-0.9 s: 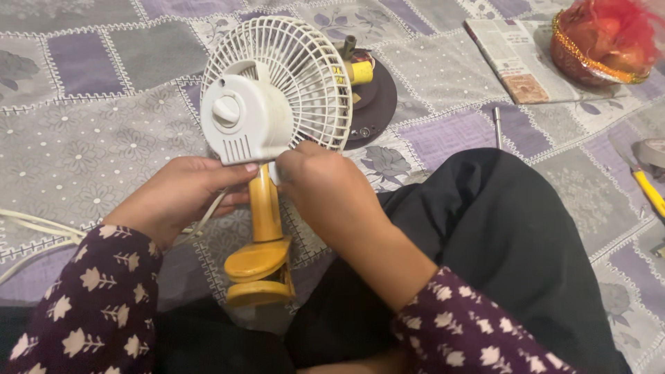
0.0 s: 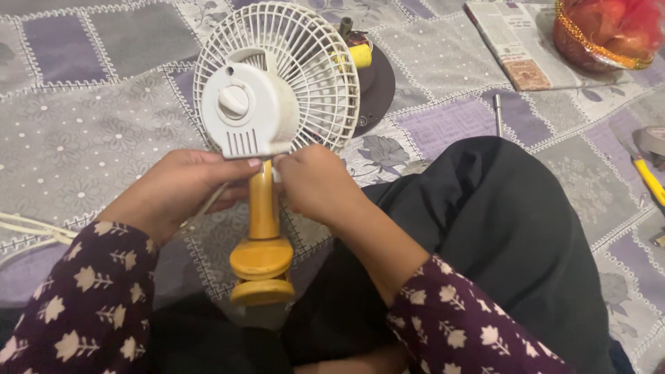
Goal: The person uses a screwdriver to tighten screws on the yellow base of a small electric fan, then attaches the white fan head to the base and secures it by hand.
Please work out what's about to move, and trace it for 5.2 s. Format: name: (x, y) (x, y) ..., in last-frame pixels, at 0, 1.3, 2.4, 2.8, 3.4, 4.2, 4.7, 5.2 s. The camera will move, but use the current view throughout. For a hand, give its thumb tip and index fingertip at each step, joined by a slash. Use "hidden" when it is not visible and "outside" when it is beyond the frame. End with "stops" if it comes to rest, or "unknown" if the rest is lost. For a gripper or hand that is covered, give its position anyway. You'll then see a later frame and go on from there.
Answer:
small white fan with yellow clamp base: (266, 127) (249, 132) (264, 129) stops
left hand: (255, 165)/(257, 183) (231, 172)/(233, 188) (251, 173)/(248, 194) (253, 171)/(251, 194) (252, 177)/(253, 195) (253, 167)/(261, 188) (253, 166)/(260, 181) (248, 174)/(250, 188)
right hand: (276, 156)/(280, 184) (257, 189)/(266, 165) (269, 169)/(285, 195) (272, 175)/(288, 181) (274, 166)/(284, 193) (277, 167)/(284, 186) (277, 167)/(283, 189) (282, 170)/(286, 191)

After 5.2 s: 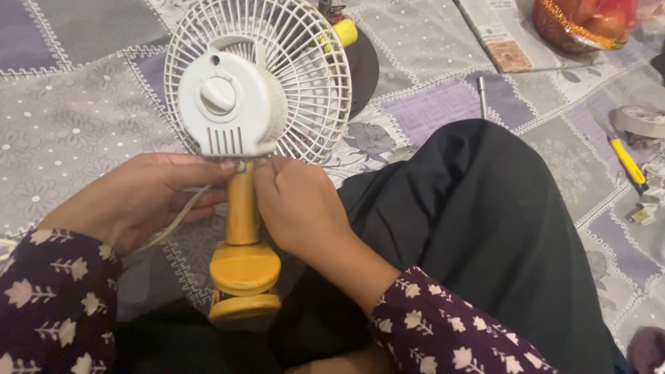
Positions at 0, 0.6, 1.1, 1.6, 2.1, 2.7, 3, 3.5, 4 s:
left hand: (229, 170)/(232, 185) (236, 173)/(235, 189) (238, 167)/(224, 185) (226, 117)/(209, 95) (212, 102)/(192, 92) (206, 101)/(187, 94) (209, 106)/(199, 87) (213, 100)/(197, 88) (178, 83)/(186, 121)
right hand: (266, 165)/(271, 188) (270, 154)/(263, 191) (267, 162)/(268, 208) (263, 156)/(276, 182) (250, 153)/(283, 171) (225, 219)/(249, 201) (229, 218)/(252, 200) (228, 219)/(248, 194) (224, 222)/(251, 199)

